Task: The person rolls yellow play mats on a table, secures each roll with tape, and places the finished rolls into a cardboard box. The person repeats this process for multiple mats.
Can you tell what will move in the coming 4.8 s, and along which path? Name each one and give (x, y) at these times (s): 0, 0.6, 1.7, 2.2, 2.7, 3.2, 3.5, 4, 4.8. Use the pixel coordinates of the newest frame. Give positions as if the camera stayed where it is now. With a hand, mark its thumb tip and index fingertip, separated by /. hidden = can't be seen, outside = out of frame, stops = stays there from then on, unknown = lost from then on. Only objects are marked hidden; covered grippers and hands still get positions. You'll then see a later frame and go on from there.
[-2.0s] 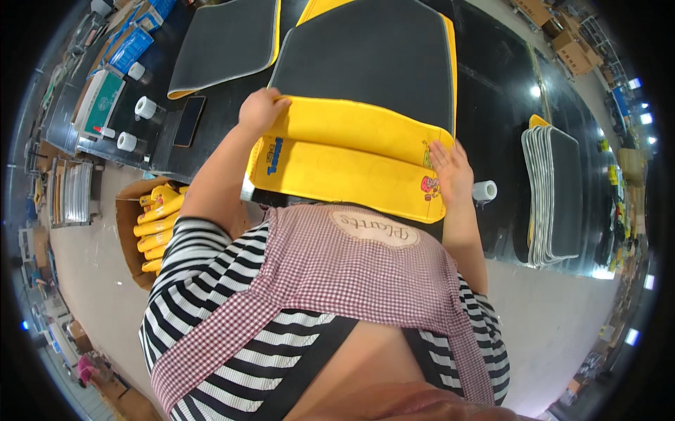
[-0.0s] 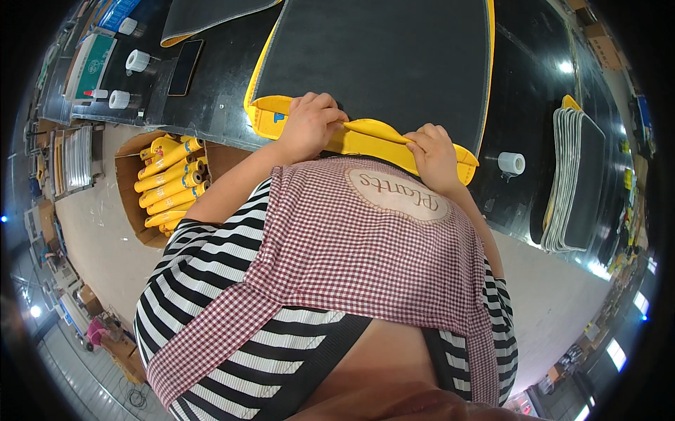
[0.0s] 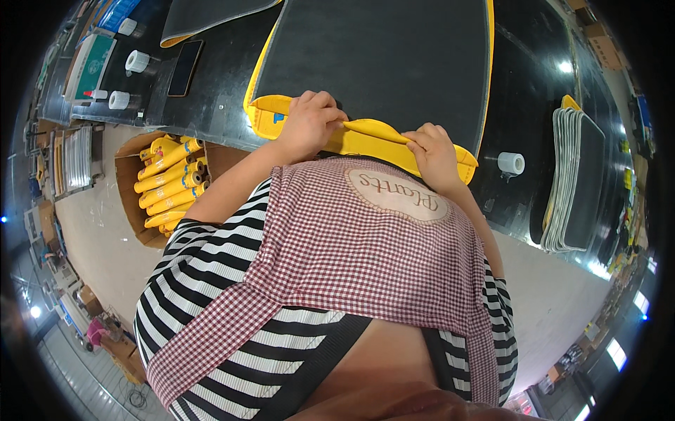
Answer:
yellow play mat with dark backing: (371, 79) (375, 71) (377, 68) (379, 62) (382, 54) (380, 37) (385, 16) (392, 14) (382, 81)
left hand: (337, 123)/(342, 118) (344, 108)/(332, 104) (305, 100)/(297, 96) (288, 96)/(289, 87) (303, 78)/(307, 75) (351, 81)/(334, 42) (364, 21)/outside (356, 33)/(359, 12) (352, 114)/(357, 79)
right hand: (410, 144)/(405, 136) (415, 127)/(425, 130) (441, 150)/(446, 138) (448, 150)/(446, 137) (456, 124)/(452, 117) (436, 108)/(451, 80) (443, 67)/(450, 54) (436, 60)/(444, 42) (433, 147)/(443, 121)

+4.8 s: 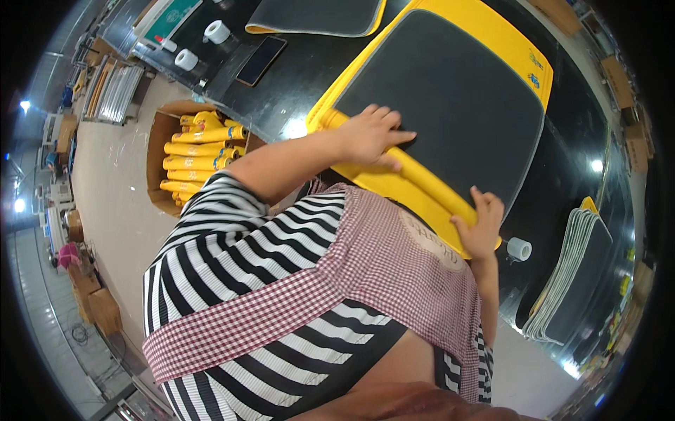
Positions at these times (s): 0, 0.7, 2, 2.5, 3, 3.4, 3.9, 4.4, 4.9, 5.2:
yellow play mat with dark backing: (432, 142) (434, 136) (465, 97) (465, 88) (433, 136) (415, 144) (436, 118) (459, 95) (425, 153) (420, 157)
left hand: (397, 164)/(412, 134) (343, 104)/(343, 98) (467, 117)/(468, 87) (439, 89)/(439, 67) (381, 122)/(383, 92) (373, 144)/(370, 105) (431, 99)/(420, 67) (439, 104)/(450, 79) (350, 94)/(339, 84) (338, 103)/(336, 93)
right hand: (456, 215)/(473, 194) (495, 223)/(500, 215) (483, 128)/(492, 117) (488, 131)/(497, 115) (480, 205)/(492, 183) (477, 216)/(493, 199) (495, 174)/(500, 165) (478, 129)/(495, 114) (484, 211)/(504, 200) (488, 214)/(504, 203)

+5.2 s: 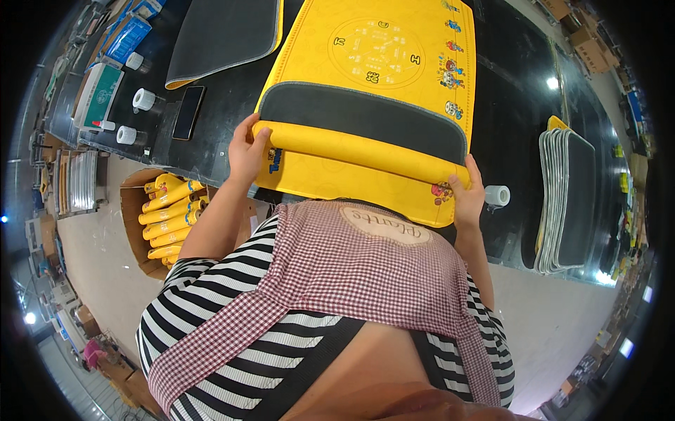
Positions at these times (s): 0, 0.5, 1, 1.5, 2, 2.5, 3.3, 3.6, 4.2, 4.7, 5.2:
yellow play mat with dark backing: (362, 147) (370, 128) (366, 129) (364, 124) (361, 134) (366, 119) (376, 93) (369, 128) (376, 56) (255, 20) (151, 190)
roll of clear tape: (497, 196) (497, 196) (506, 175) (399, 126) (376, 162) (378, 133) (390, 110) (380, 146) (385, 56) (501, 180) (502, 175)
left hand: (267, 126)/(263, 118) (369, 146)/(386, 114) (371, 149)/(387, 115) (387, 134)/(397, 114) (357, 108)/(353, 94) (352, 130)/(360, 98) (363, 98)/(371, 74) (353, 107)/(354, 84) (374, 62)/(369, 40) (248, 28)/(224, 24) (128, 182)/(115, 197)
right hand: (452, 175)/(464, 158) (496, 145)/(502, 135) (499, 168)/(498, 161) (392, 122)/(391, 116) (373, 153)/(396, 104) (376, 131)/(392, 83) (386, 113)/(384, 90) (377, 145)/(379, 115) (378, 61)/(383, 42) (506, 183)/(503, 174) (512, 172)/(505, 174)

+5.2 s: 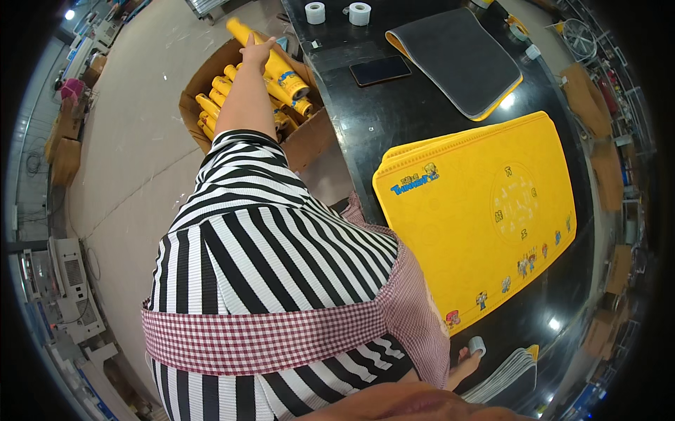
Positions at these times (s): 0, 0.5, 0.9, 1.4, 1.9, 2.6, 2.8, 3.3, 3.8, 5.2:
yellow play mat with dark backing: (490, 216) (490, 216) (488, 219) (485, 218) (484, 216) (583, 195) (552, 223) (495, 200) (499, 209) (493, 215)
left hand: (275, 38)/(250, 32) (392, 165)/(389, 146) (395, 175)/(398, 151) (391, 174)/(390, 151) (397, 169)/(400, 154) unknown
right hand: (482, 350)/(475, 347) (456, 347)/(461, 351) (446, 325)/(456, 328) (441, 321)/(454, 326) (445, 318)/(458, 326) unknown

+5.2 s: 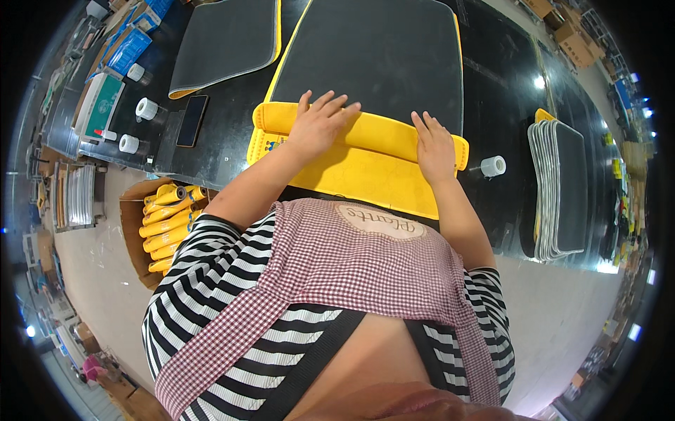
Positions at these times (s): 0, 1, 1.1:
yellow play mat with dark backing: (369, 84) (363, 112) (363, 112)
left hand: (340, 124)/(354, 104) (334, 159)/(336, 156) (334, 158)/(336, 156)
right hand: (419, 135)/(414, 118) (395, 177)/(391, 170) (395, 177)/(391, 170)

